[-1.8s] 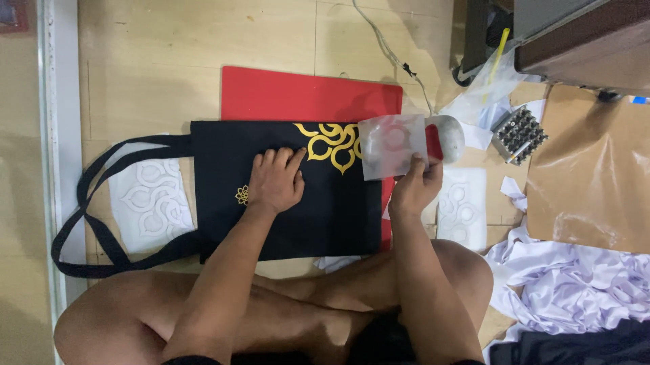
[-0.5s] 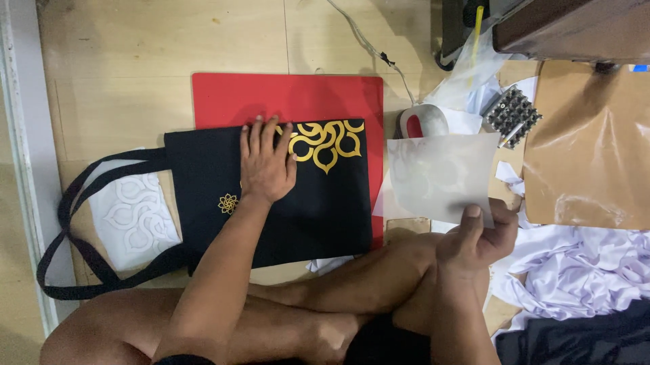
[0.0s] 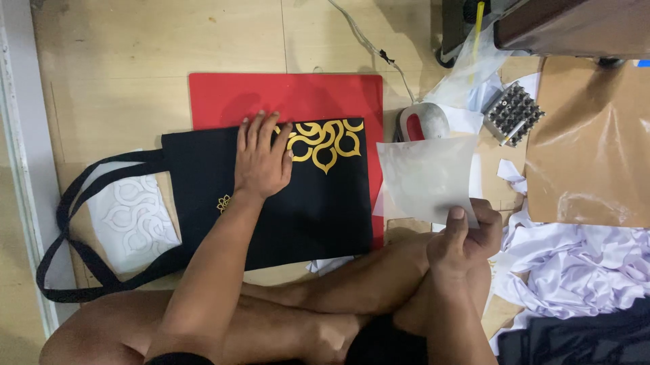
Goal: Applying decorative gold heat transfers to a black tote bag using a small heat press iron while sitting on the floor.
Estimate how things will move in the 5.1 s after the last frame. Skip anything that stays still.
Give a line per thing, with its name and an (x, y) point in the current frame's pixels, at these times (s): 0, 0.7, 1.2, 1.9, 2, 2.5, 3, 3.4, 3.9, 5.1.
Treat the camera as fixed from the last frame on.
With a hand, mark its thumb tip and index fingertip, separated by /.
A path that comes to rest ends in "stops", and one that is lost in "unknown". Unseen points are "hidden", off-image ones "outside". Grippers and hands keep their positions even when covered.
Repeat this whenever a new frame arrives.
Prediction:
translucent transfer film sheet: (426, 180) (418, 179) (412, 180) (409, 178) (410, 178) (412, 178) (388, 180) (388, 180) (387, 182) (318, 143)
left hand: (289, 151)/(287, 125) (290, 151)/(291, 134) (295, 131)/(291, 121) (299, 127)/(293, 123) (299, 131)/(294, 121) (302, 136)/(294, 120) (300, 127)/(294, 117) (305, 127)/(296, 119) (290, 107)/(281, 113) (290, 142)/(264, 126)
right hand: (459, 209)/(465, 210) (446, 205)/(451, 205) (441, 206)/(444, 206) (442, 204)/(444, 205) (442, 204)/(443, 207) (442, 205)/(447, 203) (416, 207)/(423, 205) (418, 205)/(423, 206) (414, 208)/(417, 212) (349, 140)/(367, 127)

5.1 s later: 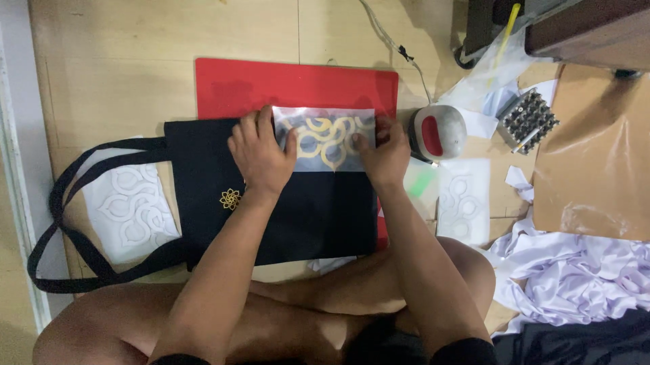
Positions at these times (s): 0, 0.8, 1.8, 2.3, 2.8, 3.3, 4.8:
small white and red heat press iron: (439, 132) (391, 126) (333, 129) (334, 131) (335, 127) (338, 126) (324, 122)
left hand: (297, 136)/(271, 116) (301, 177)/(292, 158) (305, 174)/(301, 159) (296, 162)/(292, 133) stops
right hand: (357, 139)/(376, 127) (400, 97)/(407, 105) (331, 94)/(350, 118) (332, 96)/(350, 119) (335, 93)/(351, 117) (337, 92)/(355, 114) (320, 103)/(336, 109)

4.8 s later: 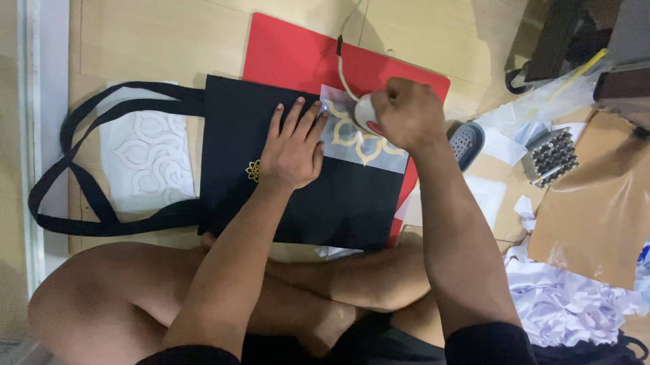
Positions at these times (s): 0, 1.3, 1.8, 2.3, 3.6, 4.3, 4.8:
small white and red heat press iron: (372, 115) (336, 97) (331, 96) (331, 96) (415, 110) (408, 112) (384, 125)
right hand: (377, 95)/(387, 104) (340, 71)/(352, 85) (340, 75)/(350, 85) (344, 75)/(351, 82) (435, 80)/(433, 95) (432, 90)/(432, 103) (409, 93)/(403, 108)

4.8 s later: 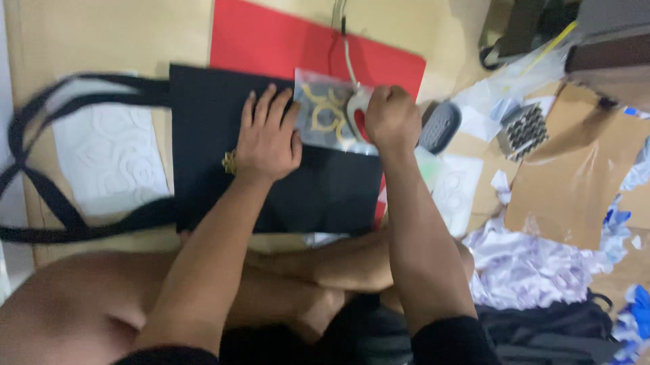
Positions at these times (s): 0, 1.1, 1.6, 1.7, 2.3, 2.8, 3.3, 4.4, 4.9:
translucent transfer film sheet: (333, 114) (333, 114) (333, 114) (333, 114) (333, 114) (340, 107) (337, 109) outside (206, 9)
small white and red heat press iron: (362, 116) (358, 118) (449, 143) (446, 151) (430, 122) (459, 142) (456, 140) (452, 130) (455, 128)
left hand: (295, 137)/(292, 107) (294, 136)/(290, 101) (306, 84)/(299, 77) (312, 84)/(299, 53) (316, 78)/(312, 52) (337, 77)/(336, 73) (331, 77)/(324, 75) (270, 66)/(250, 23) (335, 126)/(332, 90)
right hand: (383, 82)/(380, 98) (380, 91)/(376, 103) (490, 130)/(476, 132) (483, 141)/(472, 141) (464, 105)/(448, 108) (496, 140)/(483, 143) (484, 133)/(472, 149) (470, 125)/(471, 140) (473, 120)/(474, 137)

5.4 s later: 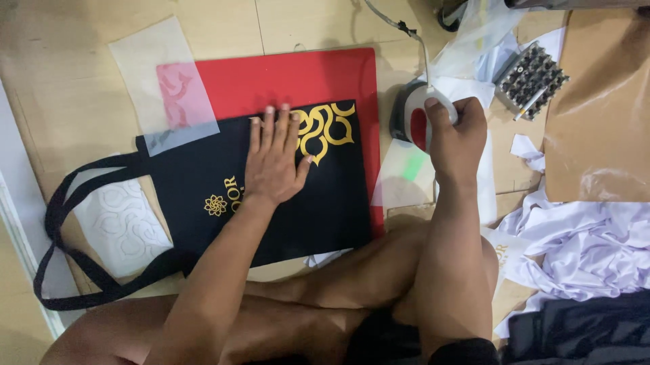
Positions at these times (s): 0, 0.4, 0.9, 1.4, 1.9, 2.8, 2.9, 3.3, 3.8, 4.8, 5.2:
small white and red heat press iron: (420, 117) (396, 133) (351, 121) (323, 109) (332, 109) (366, 85) (306, 108) (254, 127) (253, 130) (284, 123) (289, 123)
left hand: (312, 154)/(294, 113) (338, 155)/(329, 111) (273, 146)/(254, 109) (266, 148)/(245, 111) (257, 147)/(240, 110) (258, 151)/(250, 116) (257, 150)/(248, 114) (255, 156)/(239, 119) (256, 157)/(248, 121) stops
right hand: (434, 101)/(446, 118) (415, 108)/(421, 132) (360, 94)/(371, 103) (325, 82)/(335, 93) (337, 81)/(349, 92) (377, 74)/(380, 57) (326, 84)/(324, 80) (251, 105)/(265, 114) (249, 106)/(261, 110) (284, 99)/(294, 106) (288, 97)/(300, 104)

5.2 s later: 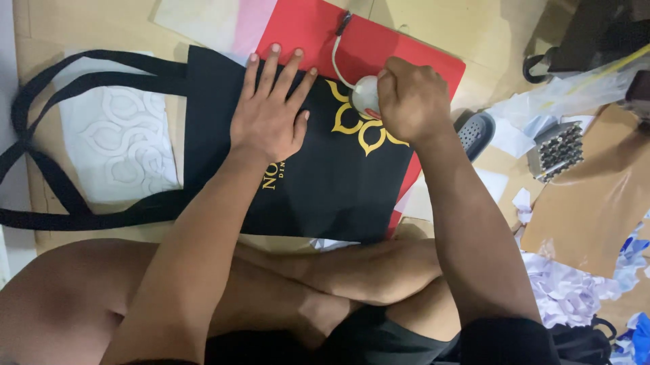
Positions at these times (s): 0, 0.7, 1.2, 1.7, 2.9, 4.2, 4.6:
small white and red heat press iron: (369, 97) (413, 118) (410, 114) (438, 127) (414, 110) (383, 130) (371, 141)
left hand: (306, 112)/(312, 68) (305, 109)/(311, 64) (304, 109)/(308, 64) (366, 141)/(375, 103) (310, 123)/(310, 75) (303, 119)/(306, 67) (305, 114)/(309, 62)
right hand: (387, 71)/(388, 81) (437, 105)/(436, 114) (442, 88)/(436, 101) (482, 109)/(462, 116) (449, 88)/(433, 87) (388, 121)/(406, 110) (391, 123)/(388, 132)

